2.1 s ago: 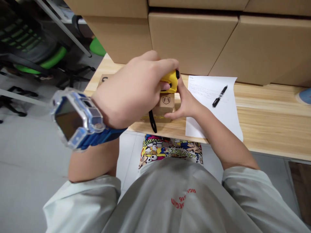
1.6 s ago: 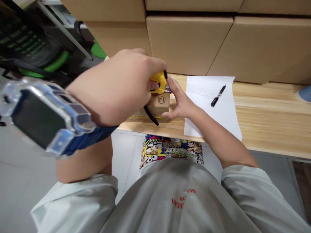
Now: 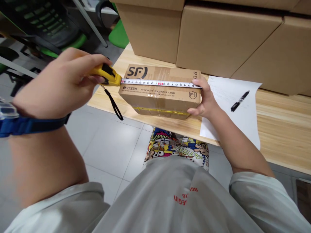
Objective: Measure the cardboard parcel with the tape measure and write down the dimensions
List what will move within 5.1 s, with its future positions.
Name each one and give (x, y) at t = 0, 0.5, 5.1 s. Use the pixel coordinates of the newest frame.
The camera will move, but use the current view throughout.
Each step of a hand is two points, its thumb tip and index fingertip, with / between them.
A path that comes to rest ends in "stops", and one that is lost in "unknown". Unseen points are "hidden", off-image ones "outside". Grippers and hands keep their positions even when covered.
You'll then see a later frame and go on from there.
yellow tape measure: (106, 74) (142, 84) (217, 186)
left hand: (98, 76)/(111, 61) (135, 94)/(151, 67) (213, 195)/(225, 193)
right hand: (187, 118)/(185, 81) (184, 118)/(184, 81) (185, 184)/(165, 162)

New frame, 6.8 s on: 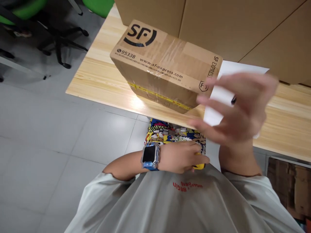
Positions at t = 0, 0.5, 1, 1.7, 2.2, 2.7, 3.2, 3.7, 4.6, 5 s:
yellow tape measure: (199, 162) (205, 123) (211, 93) (203, 89) (179, 82) (143, 69) (119, 58) (100, 57) (156, 79) (200, 92)
SF Express cardboard parcel: (165, 68) (171, 88) (172, 89) stops
left hand: (195, 167)/(203, 159) (205, 132)/(225, 120) (206, 98)/(225, 89) (200, 93)/(221, 80) (177, 85)/(193, 74) (139, 68)/(147, 56) (123, 56)/(124, 44) (102, 58)/(98, 44) (150, 80)/(161, 65) (191, 94)/(208, 82)
right hand: (183, 121)/(183, 97) (212, 58)/(203, 78) (210, 71)/(198, 76) (232, 73)/(191, 79) (198, 90)/(190, 79) (195, 91)/(191, 79) (196, 92)/(190, 80) (194, 92)/(190, 79) (199, 92)/(190, 80) (211, 89)/(191, 79)

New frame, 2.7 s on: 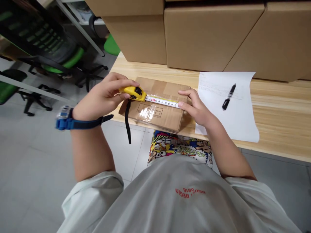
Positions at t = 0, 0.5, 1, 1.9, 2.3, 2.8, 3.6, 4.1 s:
yellow tape measure: (135, 93) (118, 89) (107, 89) (142, 100) (178, 105) (163, 88) (163, 91) (159, 94)
left hand: (131, 94)/(137, 84) (119, 88)/(121, 79) (108, 91)/(107, 81) (137, 101)/(144, 90) (170, 107)/(183, 96) (161, 90)/(164, 77) (159, 92)/(168, 78) (156, 95)/(163, 81)
right hand: (177, 103)/(177, 94) (177, 104)/(176, 94) (178, 105)/(177, 94) (180, 105)/(176, 94) (188, 101)/(176, 94) (177, 111)/(179, 97) (171, 116)/(172, 96) (169, 117)/(165, 88)

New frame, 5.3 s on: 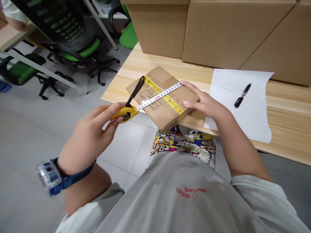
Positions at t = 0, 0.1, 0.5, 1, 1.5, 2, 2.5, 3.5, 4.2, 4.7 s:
yellow tape measure: (126, 114) (126, 113) (129, 108) (156, 96) (179, 80) (173, 79) (189, 69) (222, 68) (210, 68) (184, 67)
SF Express cardboard parcel: (161, 99) (161, 99) (161, 99) (161, 99) (161, 99) (162, 102) (174, 73) (177, 83) (179, 85) (180, 85)
left hand: (119, 117)/(125, 104) (121, 116)/(127, 103) (125, 109)/(130, 96) (154, 99)/(159, 85) (177, 84)/(181, 68) (175, 79)/(173, 66) (179, 80)/(185, 51) (216, 67)/(236, 62) (202, 66)/(220, 60) (171, 67)/(193, 55)
right hand: (181, 106)/(178, 82) (181, 106)/(177, 82) (181, 104)/(178, 81) (180, 106)/(176, 82) (181, 105)/(181, 76) (185, 95)/(184, 84) (195, 98)/(227, 42) (198, 116)/(233, 64) (197, 114)/(213, 83) (197, 115)/(205, 84)

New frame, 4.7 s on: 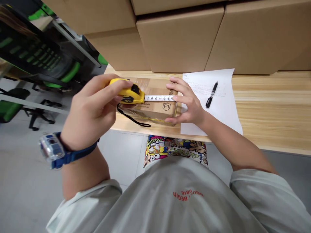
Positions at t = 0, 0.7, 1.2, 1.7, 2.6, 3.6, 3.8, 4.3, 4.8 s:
yellow tape measure: (129, 93) (92, 97) (86, 105) (109, 100) (166, 90) (165, 87) (163, 88) (162, 88) (160, 92)
black pen: (212, 95) (212, 95) (212, 95) (212, 95) (212, 95) (211, 95) (240, 79) (234, 75) (231, 77)
left hand: (115, 96)/(133, 81) (81, 97)/(86, 85) (72, 108)/(76, 94) unknown
right hand: (168, 126)/(165, 98) (179, 126)/(177, 98) (181, 127)/(179, 96) (180, 126)/(175, 94) (171, 122)/(176, 92) (208, 91)/(211, 88) (229, 74)/(223, 75) (222, 66)/(211, 85) (210, 94)/(212, 93)

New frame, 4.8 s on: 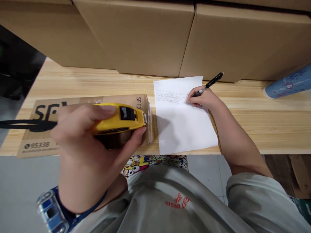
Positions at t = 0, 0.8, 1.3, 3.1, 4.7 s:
yellow tape measure: (118, 120) hidden hidden outside (125, 124)
SF Express cardboard parcel: (85, 124) (85, 124) (85, 124) (85, 124) (105, 127)
black pen: (206, 87) (204, 82) (200, 83) (182, 115) (182, 115)
right hand: (187, 102)/(189, 102) (187, 99)/(191, 99) (186, 101)/(189, 101) (176, 114)/(169, 76) (128, 83)/(141, 109)

